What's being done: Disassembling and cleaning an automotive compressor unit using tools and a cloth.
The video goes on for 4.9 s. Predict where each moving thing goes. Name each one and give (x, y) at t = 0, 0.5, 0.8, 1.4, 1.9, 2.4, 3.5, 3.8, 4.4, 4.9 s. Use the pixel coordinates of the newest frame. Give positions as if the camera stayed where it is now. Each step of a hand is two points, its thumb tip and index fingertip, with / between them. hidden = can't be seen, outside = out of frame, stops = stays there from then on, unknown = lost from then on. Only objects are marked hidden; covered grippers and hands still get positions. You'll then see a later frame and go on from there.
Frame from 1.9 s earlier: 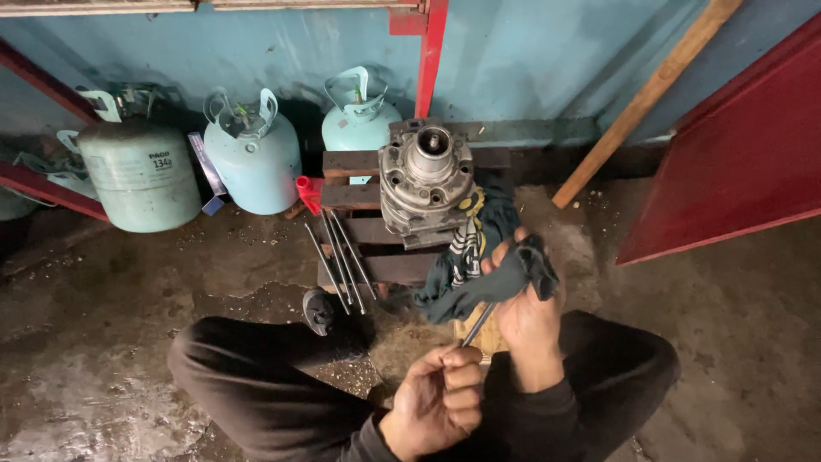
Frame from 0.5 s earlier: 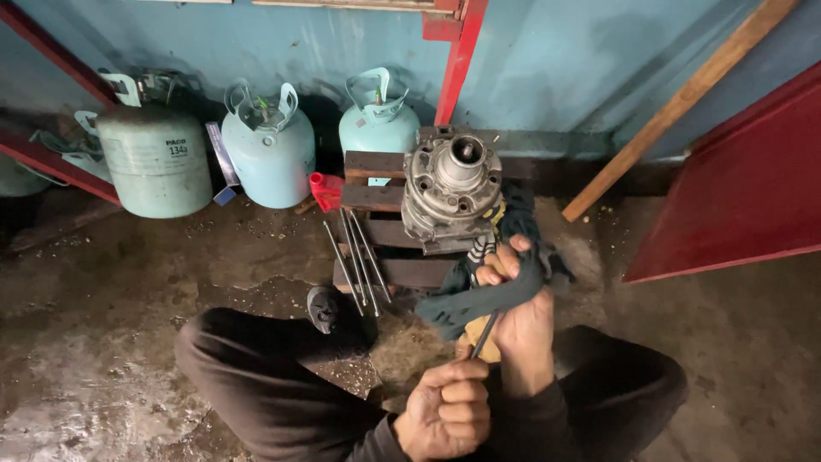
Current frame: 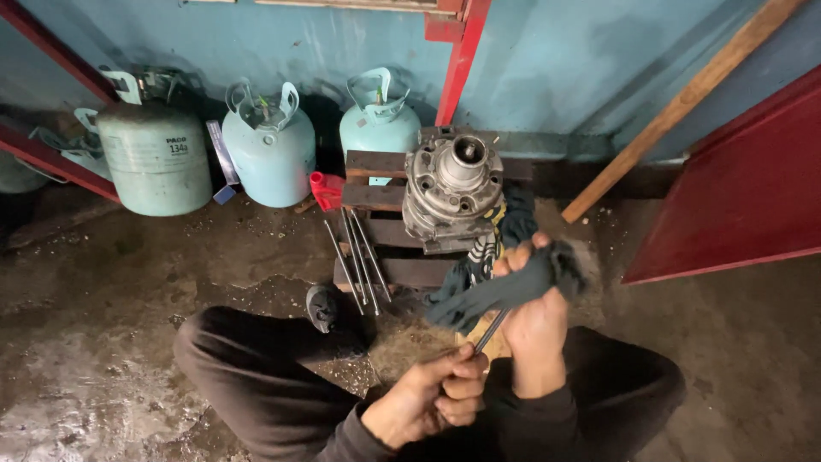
dark green cloth: (507, 282) (490, 264) (476, 266) stops
long steel bolt: (493, 329) (470, 297) (471, 294) (477, 297) (492, 289) (518, 276) (512, 214) (500, 195) (488, 183) (506, 181)
left hand: (468, 350)/(452, 372) (440, 348)/(431, 381) (445, 345)/(437, 377) (452, 350)/(447, 380) (479, 349)/(487, 363) (494, 346)/(503, 338) (474, 376)/(457, 370) (477, 384)/(463, 379) stops
right hand: (543, 277)/(541, 243) (544, 186)/(553, 173) (490, 214)/(510, 179) (491, 220)/(510, 194) (474, 340)/(468, 317) (496, 319)/(481, 317) (569, 226)/(566, 219) (558, 194)/(550, 179) (514, 172)/(527, 177) (542, 178)/(543, 170)

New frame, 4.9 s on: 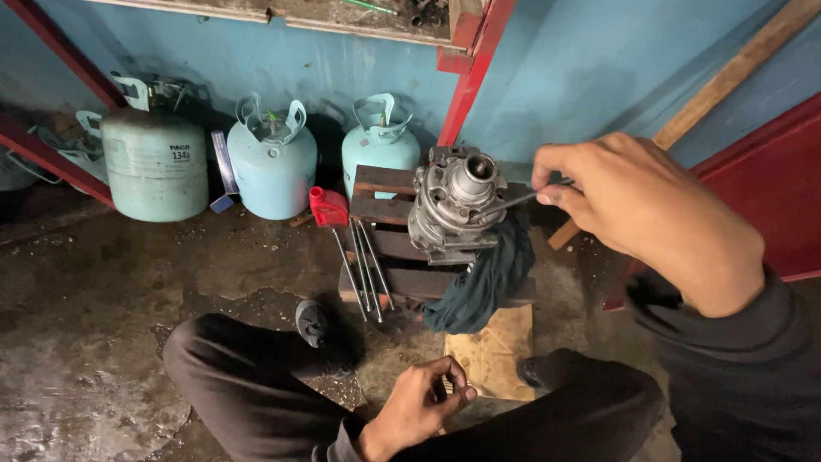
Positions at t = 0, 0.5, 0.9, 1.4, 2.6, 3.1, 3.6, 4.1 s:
long steel bolt: (516, 201) (515, 202) (518, 204) (518, 194) (436, 190) (451, 200) (466, 210) (480, 221)
left hand: (472, 395)/(462, 393) (488, 310)/(484, 264) (494, 278)/(469, 221) (484, 261)/(469, 215) (465, 302)/(461, 264) (439, 302)/(436, 268) (415, 307)/(412, 279) (354, 289)/(349, 260)
right hand: (550, 200)/(550, 194) (554, 190)/(555, 192) (550, 198)/(553, 191) (547, 184)/(548, 180) (455, 198)/(445, 177) (448, 195)/(445, 190) (431, 191)/(452, 188) (494, 254)/(494, 232)

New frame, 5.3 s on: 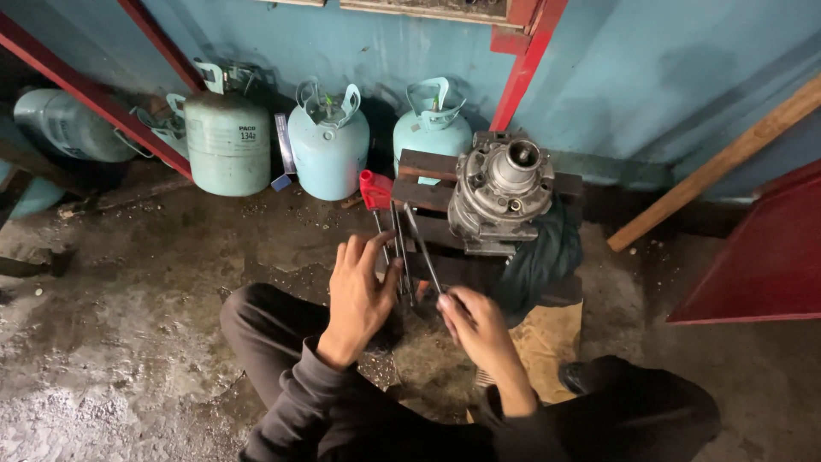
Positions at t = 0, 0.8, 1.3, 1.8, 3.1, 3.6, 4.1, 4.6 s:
dark green cloth: (539, 263) (539, 263) (539, 263) (530, 279) (524, 270) (522, 281) stops
long steel bolt: (425, 253) (513, 311) (507, 299) (493, 278) (567, 277) (527, 297) (493, 314) (495, 312)
left hand: (400, 263)/(393, 234) (457, 279)/(449, 276) (449, 279)/(446, 288) (428, 279)/(439, 288) (502, 306)/(501, 317) (489, 320)/(491, 338) (482, 322)/(475, 345) (487, 331)/(473, 338)
right hand: (445, 298)/(437, 315) (577, 326)/(572, 349) (572, 311)/(567, 304) (540, 310)/(544, 304) (514, 310)/(504, 298) (569, 264)/(549, 249) (570, 261)/(547, 249) (557, 268)/(543, 260)

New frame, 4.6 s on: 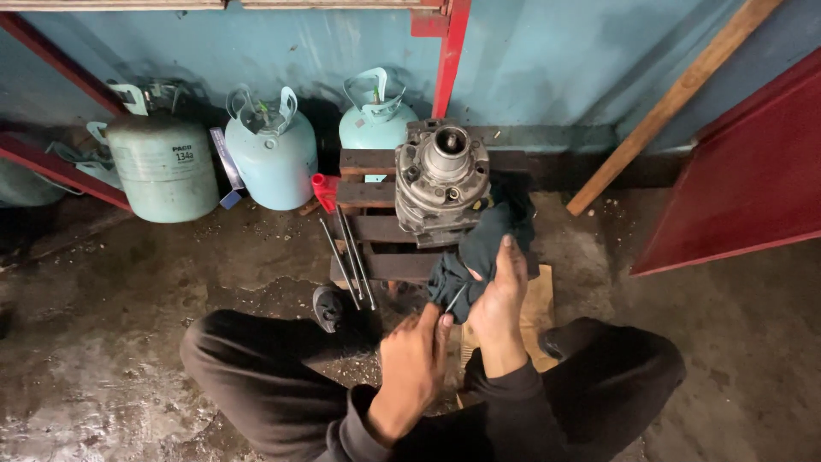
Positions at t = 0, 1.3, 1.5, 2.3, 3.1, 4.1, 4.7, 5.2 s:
long steel bolt: (455, 299) (462, 315) (462, 308) (461, 310) (431, 268) (385, 313) (350, 324) (353, 313)
left hand: (447, 320)/(436, 328) (436, 320)/(459, 343) (447, 335)/(443, 336) (440, 336)/(446, 335) (429, 322)/(444, 341) (453, 314)/(458, 280) (352, 327)/(387, 327) (359, 310)/(387, 313)
right hand: (509, 246)/(496, 240) (527, 243)/(503, 237) (518, 241)/(496, 234) (524, 243)/(505, 246) (535, 271)/(513, 251) (464, 312)/(450, 304) (449, 298)/(435, 297) (513, 219)/(518, 215)

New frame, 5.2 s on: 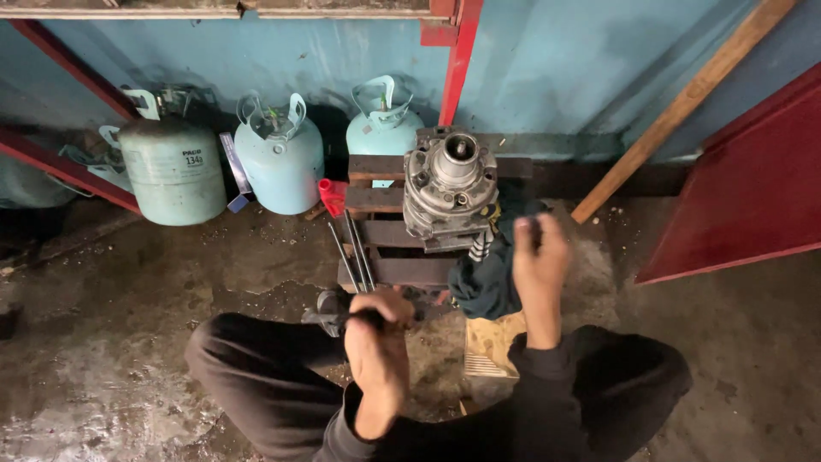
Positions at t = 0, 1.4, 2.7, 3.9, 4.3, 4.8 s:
long steel bolt: (359, 317) (406, 283) (557, 169) (503, 146) (489, 178) (490, 174)
left hand: (365, 313)/(393, 318) (385, 282)/(424, 281) (462, 238)/(458, 196) (432, 259)/(433, 226) (418, 269)/(418, 237) (418, 272)/(417, 239)
right hand: (518, 226)/(523, 222) (484, 322)/(485, 303) (622, 165)/(629, 151) (528, 109)/(515, 107) (503, 187)/(493, 166) (510, 187)/(499, 169)

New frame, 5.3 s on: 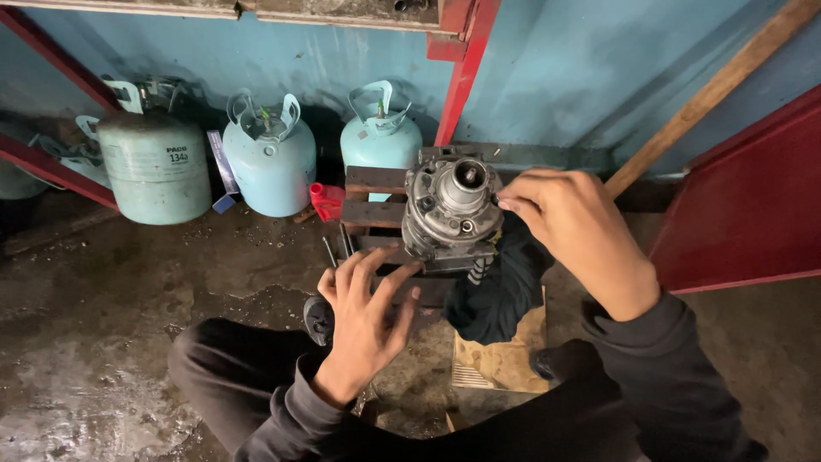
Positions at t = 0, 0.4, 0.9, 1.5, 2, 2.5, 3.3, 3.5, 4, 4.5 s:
left hand: (414, 294)/(416, 264) (425, 285)/(411, 244) (485, 251)/(426, 146) (480, 254)/(425, 157) (479, 252)/(426, 159) (479, 254)/(425, 161) (481, 253)/(428, 162) (482, 253)/(429, 162) (482, 254)/(427, 160) (480, 322)/(471, 298)
right hand: (510, 205)/(506, 197) (505, 198)/(494, 199) (495, 199)/(510, 200) (492, 199)/(505, 206) (494, 194)/(509, 204) (503, 206)/(513, 186) (482, 229)/(474, 226) (484, 243)/(476, 232) (515, 267)/(520, 263) (512, 265)/(520, 260)

